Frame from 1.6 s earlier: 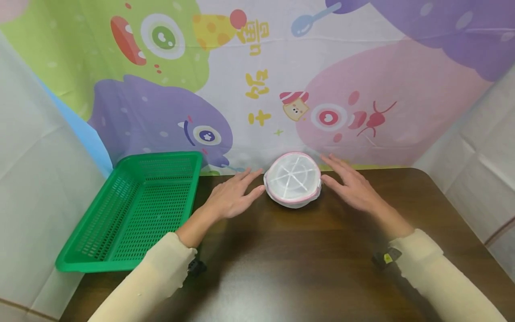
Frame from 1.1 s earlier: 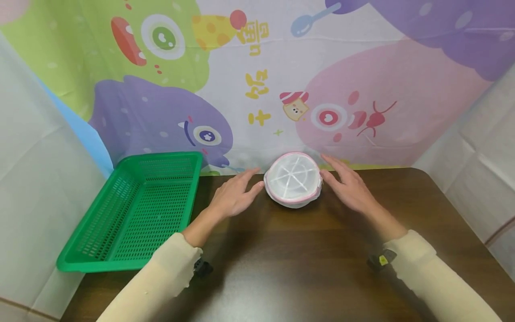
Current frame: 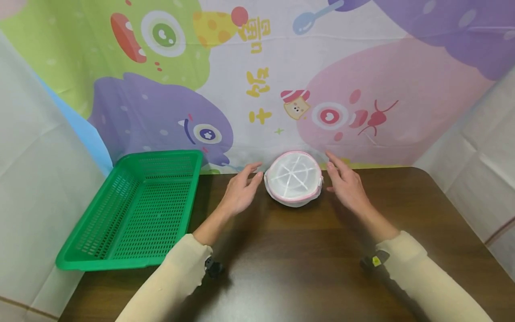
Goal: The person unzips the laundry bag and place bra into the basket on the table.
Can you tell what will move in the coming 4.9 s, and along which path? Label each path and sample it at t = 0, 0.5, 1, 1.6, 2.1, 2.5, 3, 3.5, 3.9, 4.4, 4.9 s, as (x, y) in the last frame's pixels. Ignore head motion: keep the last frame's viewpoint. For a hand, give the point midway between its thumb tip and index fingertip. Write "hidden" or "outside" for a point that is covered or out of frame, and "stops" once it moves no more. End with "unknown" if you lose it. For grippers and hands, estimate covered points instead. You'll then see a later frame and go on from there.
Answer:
left hand: (260, 167) (263, 171) (265, 170) (271, 170) (272, 169) (271, 167) (273, 173) (274, 174) (273, 175) (270, 177) (268, 178)
right hand: (322, 157) (322, 158) (319, 160) (316, 161) (316, 162) (312, 163) (307, 169) (307, 170) stops

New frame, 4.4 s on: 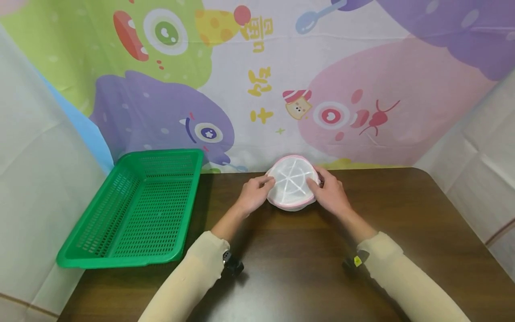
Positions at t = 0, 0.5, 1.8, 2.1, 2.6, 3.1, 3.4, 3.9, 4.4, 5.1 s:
white mesh laundry bag with pink zipper: (292, 182) (292, 185) (291, 192) (291, 193) (291, 196) (291, 200) (292, 202) stops
left hand: (271, 177) (269, 177) (268, 185) (268, 187) (267, 189) (267, 193) (268, 194) (268, 199) (264, 193) (268, 193)
right hand: (306, 171) (305, 173) (304, 179) (304, 181) (304, 184) (304, 187) (304, 190) stops

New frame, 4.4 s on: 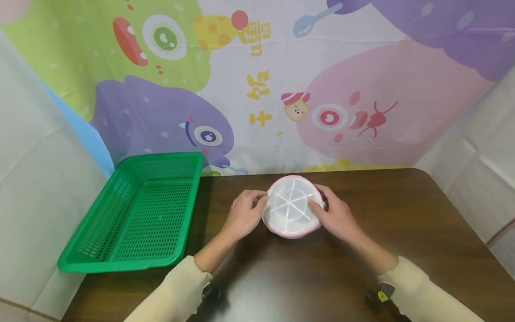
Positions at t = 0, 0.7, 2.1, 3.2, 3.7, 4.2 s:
left hand: (264, 195) (268, 195) (265, 192) (265, 209) (263, 207) (266, 194)

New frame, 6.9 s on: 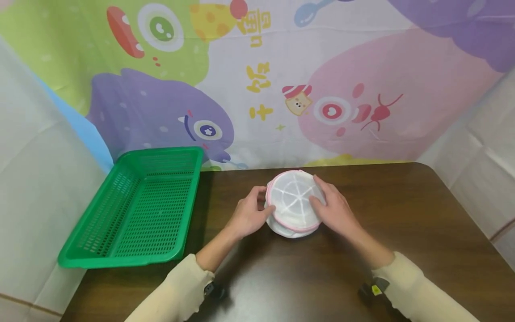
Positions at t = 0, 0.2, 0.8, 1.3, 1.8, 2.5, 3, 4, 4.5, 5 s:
left hand: (268, 196) (268, 199) (268, 188) (268, 189) (267, 196) (267, 184) (271, 188) (267, 186) (270, 191) (268, 197)
right hand: (308, 184) (308, 183) (309, 189) (306, 192) (304, 188) (310, 191) (307, 195) stops

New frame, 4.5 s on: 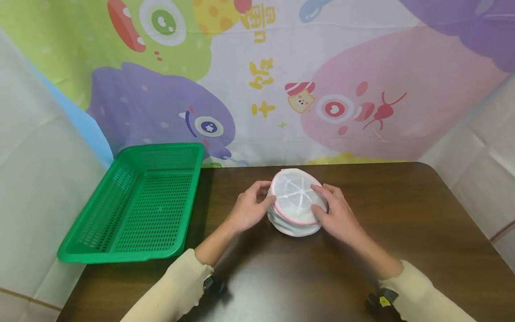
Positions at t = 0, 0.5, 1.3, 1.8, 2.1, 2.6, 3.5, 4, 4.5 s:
left hand: (271, 189) (269, 195) (276, 188) (275, 197) (273, 198) (275, 199) (269, 199) (266, 190) (268, 186)

